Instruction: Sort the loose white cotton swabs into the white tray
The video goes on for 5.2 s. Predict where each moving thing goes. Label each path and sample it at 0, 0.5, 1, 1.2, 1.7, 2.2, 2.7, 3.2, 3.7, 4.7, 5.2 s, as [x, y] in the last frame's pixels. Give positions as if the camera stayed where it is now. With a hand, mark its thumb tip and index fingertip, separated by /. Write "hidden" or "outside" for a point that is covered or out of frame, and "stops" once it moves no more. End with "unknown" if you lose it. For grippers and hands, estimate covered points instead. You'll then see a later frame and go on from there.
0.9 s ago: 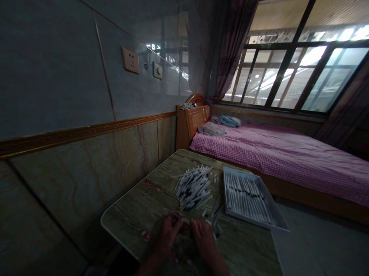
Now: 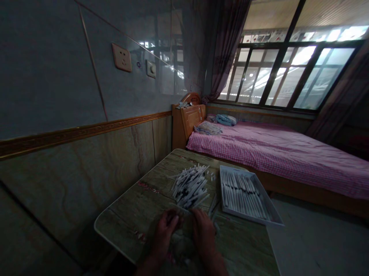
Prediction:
white pen-like stick with dark tip: [186, 210] [208, 196] [232, 198] [232, 195] [232, 193] [220, 206] [213, 209] [209, 206] [210, 210] [229, 195] hidden
left hand: [179, 215]/[177, 213] [181, 217]/[178, 216] [184, 219]/[181, 219] [184, 220]/[182, 219] [186, 223]/[184, 221] [202, 227]/[206, 226] [198, 193]/[199, 195] [200, 193]/[199, 196] [202, 197]/[201, 200] [204, 213]/[208, 215] [202, 209]/[206, 210]
right hand: [195, 218]/[189, 212] [217, 205]/[214, 201] [238, 204]/[237, 202] [236, 202]/[236, 199] [235, 195]/[235, 193] [230, 222]/[226, 216] [224, 222]/[220, 217] [222, 224]/[219, 217] [221, 223]/[217, 221] [232, 191]/[231, 195] [221, 222]/[212, 216]

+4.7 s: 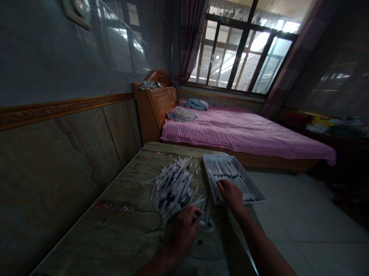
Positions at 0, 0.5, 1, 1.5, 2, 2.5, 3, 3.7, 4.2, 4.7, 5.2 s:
white pen-like stick: hidden hidden hidden hidden [187, 201] [182, 198] hidden hidden hidden [204, 202] [187, 199]
left hand: [197, 217]/[201, 218] [193, 213]/[198, 213] [194, 213]/[199, 214] [195, 209]/[197, 206] [191, 200]/[191, 203] [188, 198]/[187, 200] [194, 205]/[195, 204] [195, 208]/[199, 206] [197, 210]/[202, 209] [196, 209]/[192, 195] [194, 203]/[197, 203]
right hand: [220, 182]/[219, 185] [215, 219]/[205, 215] [208, 213]/[204, 214] [200, 204]/[197, 204] [206, 215]/[200, 213] [203, 214]/[200, 214] [227, 190]/[221, 190] [229, 191]/[223, 191] [221, 199]/[215, 201] [212, 204]/[211, 201] [203, 216]/[200, 207]

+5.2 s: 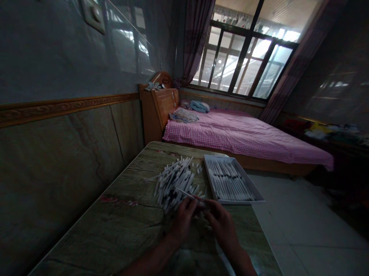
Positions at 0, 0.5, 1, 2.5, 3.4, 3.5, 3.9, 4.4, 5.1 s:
white pen-like stick: [190, 195] [187, 196] [182, 195] [172, 190] [179, 197] [182, 200] [186, 203] [189, 204] [189, 205]
left hand: [197, 199]/[199, 200] [196, 197]/[194, 198] [189, 194]/[188, 195] [183, 190]/[181, 192] [190, 199]/[187, 198] [192, 202]/[190, 201] [197, 205]/[193, 203] [201, 206]/[197, 205] [202, 209]/[196, 206]
right hand: [205, 212]/[202, 203] [213, 225]/[208, 227] [209, 211]/[203, 206] [201, 209]/[195, 205] [205, 231]/[201, 227] [205, 227]/[202, 228] [211, 214]/[208, 212] [207, 214]/[205, 212] [207, 214]/[203, 213]

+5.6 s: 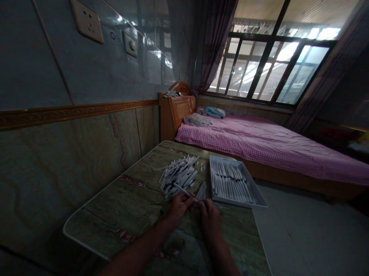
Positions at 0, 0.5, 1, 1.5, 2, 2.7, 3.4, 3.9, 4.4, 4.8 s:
white pen-like stick: [186, 192] [187, 194] [187, 194] [187, 194] [187, 192] [200, 190] [220, 183] [214, 170] [215, 174] hidden
left hand: [196, 197]/[193, 198] [197, 198]/[193, 199] [197, 199]/[194, 199] [198, 199]/[194, 200] [198, 200]/[195, 200] [194, 195]/[194, 196] [196, 197]/[196, 200] stops
right hand: [201, 202]/[198, 208] [201, 203]/[198, 212] [200, 205]/[197, 211] [201, 203]/[198, 210] [201, 205]/[197, 209] [207, 200]/[203, 209] [223, 184]/[224, 192] [219, 175]/[212, 166] [218, 179]/[212, 172] [218, 178]/[213, 175]

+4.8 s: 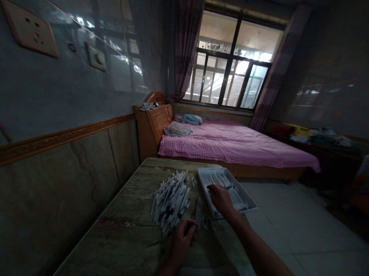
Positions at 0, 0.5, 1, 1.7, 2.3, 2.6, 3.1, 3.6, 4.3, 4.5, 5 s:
left hand: [197, 225]/[196, 226] [194, 223]/[194, 224] [195, 223]/[194, 225] [194, 223]/[195, 225] [182, 214]/[185, 219] [175, 211]/[179, 216] [177, 212]/[182, 214] [187, 217]/[188, 215] [190, 219]/[192, 217] stops
right hand: [212, 193]/[207, 190] [206, 221]/[203, 219] [207, 221]/[204, 219] [206, 220]/[204, 214] [194, 227]/[188, 224] [193, 231]/[185, 223] [197, 221]/[191, 219] unknown

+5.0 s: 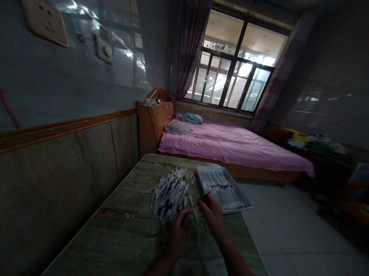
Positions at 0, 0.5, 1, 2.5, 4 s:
thin dark refill stick: [201, 199] [192, 203] [190, 214] [196, 213] [194, 212]
right hand: [200, 201]/[200, 203] [198, 205]/[196, 205] [191, 224]/[186, 217] [205, 220]/[200, 214] [199, 212]/[197, 212]

